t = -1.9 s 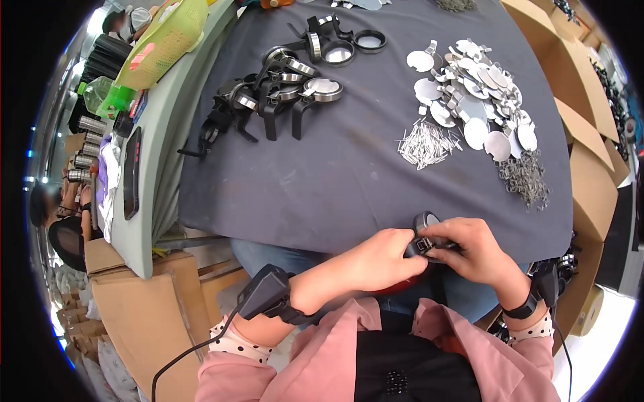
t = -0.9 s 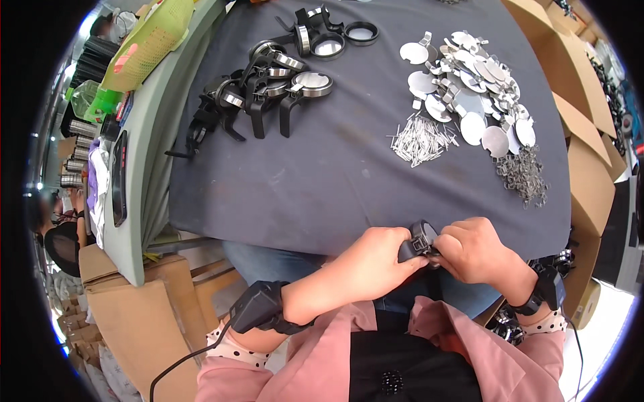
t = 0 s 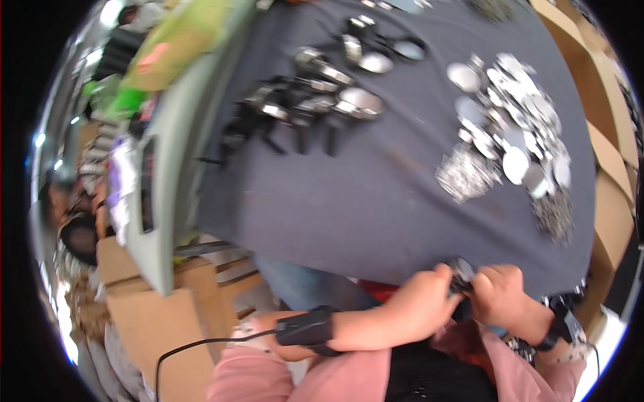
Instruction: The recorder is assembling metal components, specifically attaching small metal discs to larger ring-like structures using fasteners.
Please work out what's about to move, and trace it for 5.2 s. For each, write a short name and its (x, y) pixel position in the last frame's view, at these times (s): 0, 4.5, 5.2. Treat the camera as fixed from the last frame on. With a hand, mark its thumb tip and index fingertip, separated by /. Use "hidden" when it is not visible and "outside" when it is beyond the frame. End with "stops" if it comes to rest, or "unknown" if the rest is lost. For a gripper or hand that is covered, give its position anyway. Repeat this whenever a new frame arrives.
black handled ring with metal lid: (459, 275) (366, 125) (350, 122)
round metal disc with tab: (535, 181) hidden (542, 209)
left hand: (461, 294)/(442, 283) (371, 133)/(351, 134) (336, 134)/(318, 124)
right hand: (467, 294)/(482, 294) (579, 170)/(580, 159) (570, 210)/(567, 209)

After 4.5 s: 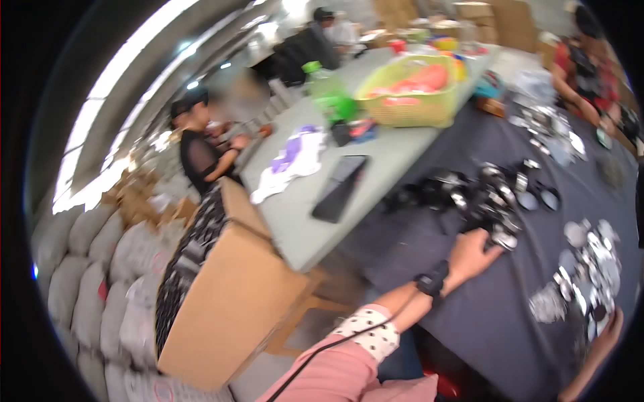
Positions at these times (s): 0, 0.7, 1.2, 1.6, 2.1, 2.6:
black handled ring with steel band: hidden hidden hidden hidden (530, 393) (493, 318)
round metal disc with tab: hidden (577, 339) (583, 306) stops
left hand: (500, 246)/(486, 241) (475, 236)/(466, 222) (451, 268)/(452, 255) (481, 343)/(491, 332) (535, 382)/(544, 370) (483, 352)/(491, 334)
right hand: (613, 316)/(618, 307) (595, 344)/(593, 343) unknown

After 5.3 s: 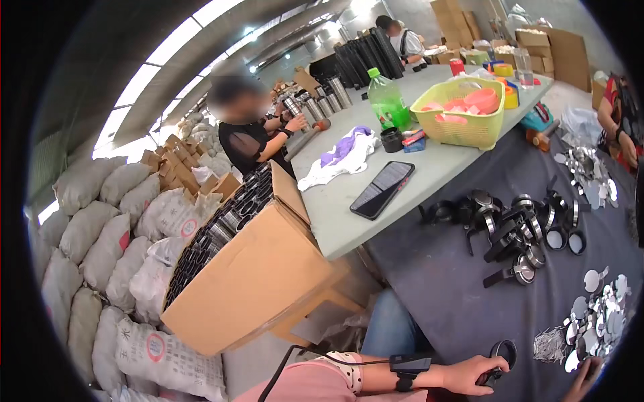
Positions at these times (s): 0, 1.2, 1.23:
black handled ring with steel band: (501, 357) (483, 376) (486, 376)
left hand: (486, 390)/(504, 369) outside/(499, 380) outside/(500, 381)
right hand: (587, 360)/(589, 358) outside outside

